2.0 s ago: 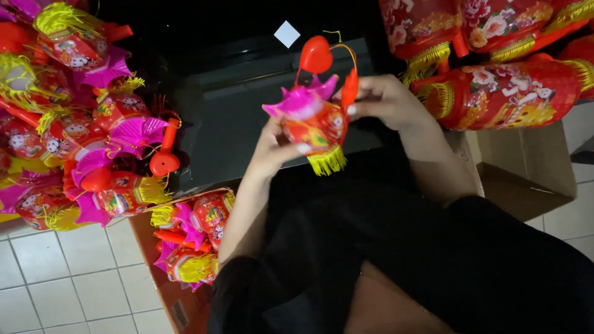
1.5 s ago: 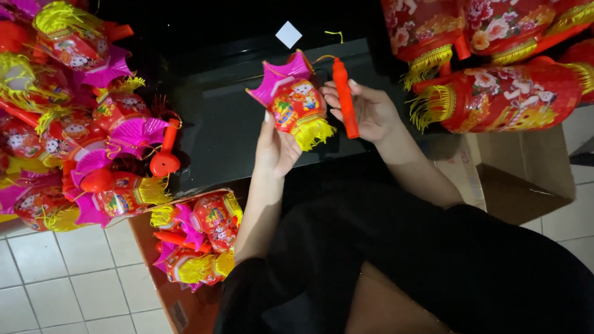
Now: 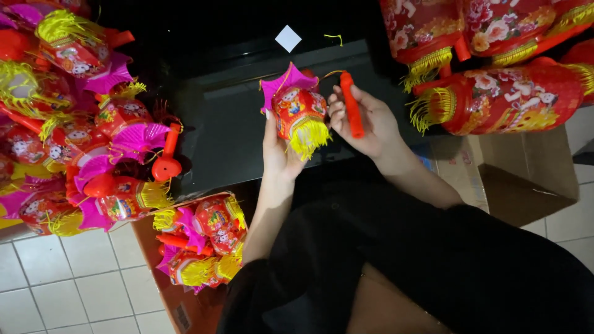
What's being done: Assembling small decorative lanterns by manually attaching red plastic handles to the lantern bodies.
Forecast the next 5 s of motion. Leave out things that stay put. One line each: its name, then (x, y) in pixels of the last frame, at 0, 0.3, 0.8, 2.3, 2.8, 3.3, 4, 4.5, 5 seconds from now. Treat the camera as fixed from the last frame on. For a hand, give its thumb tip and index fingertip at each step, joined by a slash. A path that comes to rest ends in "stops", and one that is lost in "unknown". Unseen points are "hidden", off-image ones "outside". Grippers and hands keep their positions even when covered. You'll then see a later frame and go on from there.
small red lantern with pink roof and yellow tassel: (300, 109) (302, 124) (303, 112) (209, 89) stops
red plastic lantern handle: (352, 106) (346, 101) (353, 107) (331, 68) (329, 59) (330, 57) (330, 60) (333, 63) (332, 58)
left hand: (266, 107)/(300, 98) (312, 152)/(296, 108) (295, 141)/(302, 126) (314, 56)/(320, 42) (301, 48)/(307, 39) (301, 48)/(304, 39) (299, 50)/(304, 37) (302, 50)/(306, 40) (298, 49)/(301, 39)
right hand: (350, 87)/(333, 89) (342, 111)/(332, 94) (347, 131)/(340, 119) (341, 66)/(329, 84) (346, 69)/(341, 59) (342, 69)/(345, 58) (348, 71)/(351, 69) (337, 76)/(351, 71) (349, 68)/(349, 77)

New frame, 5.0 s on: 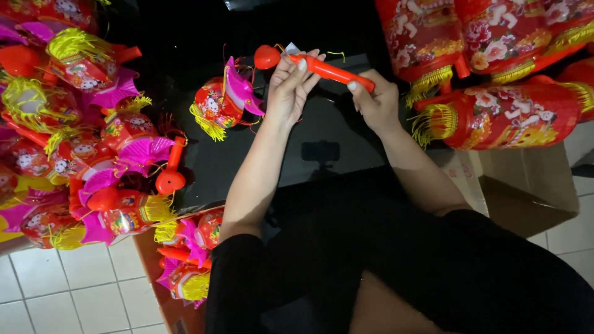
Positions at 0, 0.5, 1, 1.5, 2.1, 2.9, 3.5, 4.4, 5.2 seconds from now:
red plastic lantern handle: (335, 73) (326, 78) (290, 106) (295, 89) (300, 75) (346, 72) (302, 70) (313, 71) (312, 72)
blue and white battery: hidden hidden (288, 76) (294, 81) (293, 75) (324, 48) stops
blue and white battery: hidden hidden hidden (285, 80) (294, 71) (309, 56) stops
left hand: (302, 65)/(305, 55) (288, 56)/(295, 52) (275, 57)/(287, 53) (273, 54)/(286, 50) (270, 55)/(283, 35) (283, 52)/(291, 40) (272, 54)/(285, 47) (288, 58)/(284, 45) (291, 63)/(285, 42)
right hand: (352, 84)/(352, 91) (338, 93)/(340, 80) (285, 106)/(282, 95) unknown

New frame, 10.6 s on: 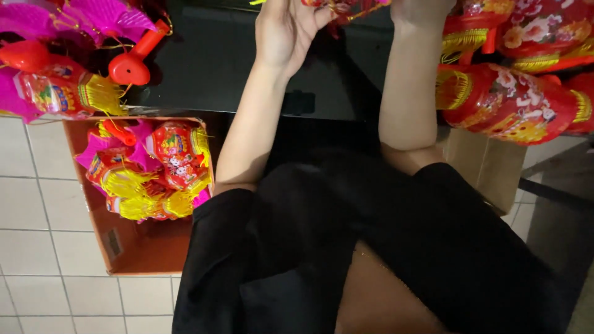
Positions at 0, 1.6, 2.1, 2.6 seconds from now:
small red lantern with pink roof and yellow tassel: (334, 6) hidden outside hidden

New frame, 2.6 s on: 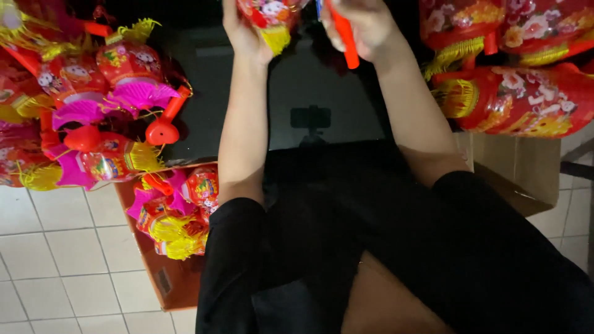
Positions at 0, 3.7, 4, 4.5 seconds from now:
small red lantern with pink roof and yellow tassel: hidden (331, 9) outside (325, 16)
red plastic lantern handle: (345, 35) (361, 27) (367, 34) (358, 43)
right hand: (337, 0)/(330, 17) outside (373, 3)/outside (352, 17)/outside

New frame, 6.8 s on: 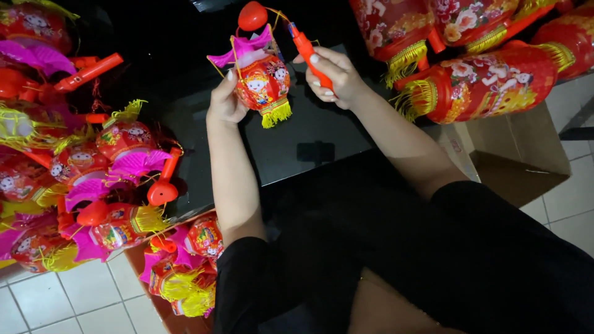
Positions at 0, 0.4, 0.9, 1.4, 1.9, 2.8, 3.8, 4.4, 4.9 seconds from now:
small red lantern with pink roof and yellow tassel: (262, 82) (261, 81) (261, 81) (269, 78) (285, 109) (296, 133) (227, 117) stops
red plastic lantern handle: (312, 60) (314, 60) (315, 55) (312, 61) (325, 95) (329, 117) (315, 98) (312, 85) (313, 98)
left hand: (233, 75)/(259, 56) (234, 75)/(259, 56) (236, 75)/(259, 57) (252, 73)/(263, 54) (288, 121)/(282, 94) (296, 167)/(295, 133) (312, 137)/(305, 130) (306, 81)/(315, 64) (307, 87)/(313, 73)
right hand: (312, 59)/(296, 62) (313, 58)/(298, 61) (316, 50)/(305, 63) (312, 53)/(297, 50) (323, 90)/(314, 85) (337, 139)/(330, 122) (312, 90)/(303, 90) (316, 83)/(311, 99) (312, 92)/(311, 106)

